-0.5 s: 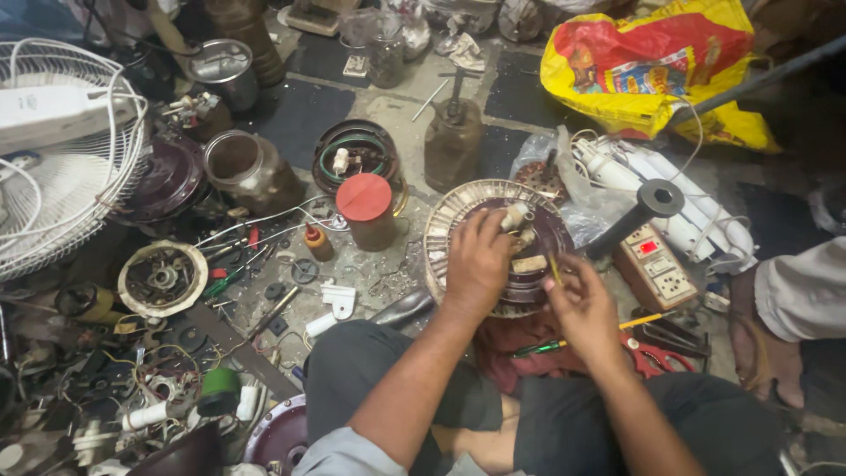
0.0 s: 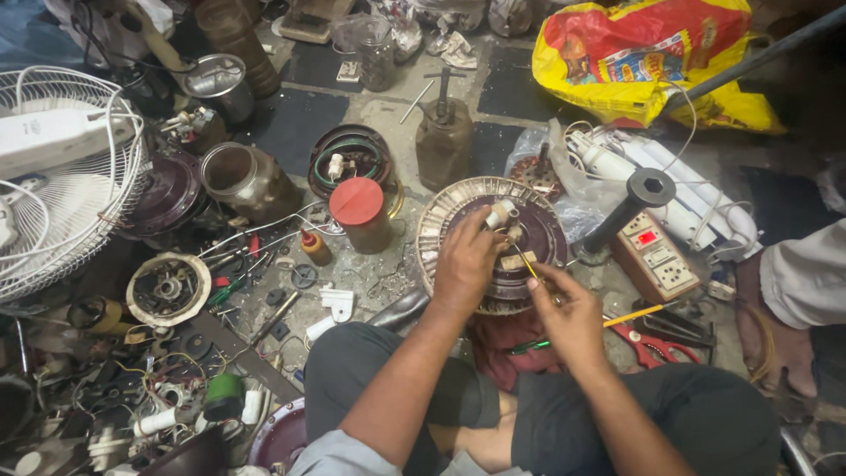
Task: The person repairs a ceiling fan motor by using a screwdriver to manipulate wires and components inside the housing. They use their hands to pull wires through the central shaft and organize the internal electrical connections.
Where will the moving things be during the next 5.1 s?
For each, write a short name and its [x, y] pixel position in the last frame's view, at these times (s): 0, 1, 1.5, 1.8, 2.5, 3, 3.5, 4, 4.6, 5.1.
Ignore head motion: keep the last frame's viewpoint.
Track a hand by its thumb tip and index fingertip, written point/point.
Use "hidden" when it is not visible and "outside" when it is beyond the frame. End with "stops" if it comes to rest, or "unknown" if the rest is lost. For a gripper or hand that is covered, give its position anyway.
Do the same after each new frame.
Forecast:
small yellow screwdriver: [531, 270] [526, 263] [528, 260] [527, 258] [528, 260] [528, 261] [530, 265] [562, 277] hidden hidden
left hand: [502, 247]/[498, 237] [500, 246]/[497, 237] [499, 247]/[497, 237] [499, 246]/[497, 236] [500, 248]/[497, 238] [498, 248]/[495, 238] [498, 248]/[496, 238] [503, 254]/[500, 227] [466, 256]/[444, 231] [460, 223]/[456, 227]
right hand: [532, 284]/[534, 266] [530, 269]/[530, 265] [529, 268]/[531, 267] [528, 268]/[530, 267] [533, 267]/[530, 266] [534, 266]/[532, 266] [521, 275]/[531, 264] [565, 288]/[564, 282] [507, 251]/[498, 187] [487, 244]/[518, 213]

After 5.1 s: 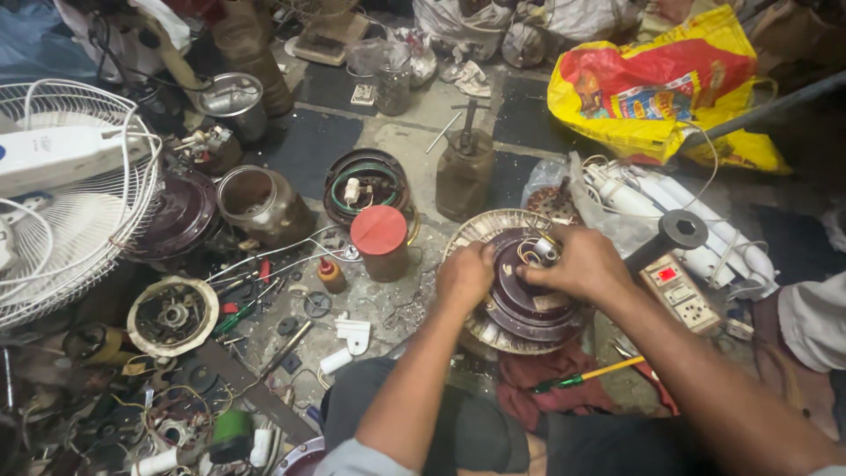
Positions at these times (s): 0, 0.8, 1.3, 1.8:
small yellow screwdriver: hidden [550, 221] [536, 240] hidden
left hand: [487, 250]/[481, 252] [484, 273]/[467, 255] [486, 294]/[458, 272] [489, 295]/[462, 269]
right hand: [522, 275]/[550, 241] [520, 261]/[555, 230] [526, 286]/[533, 237] [548, 260]/[578, 254]

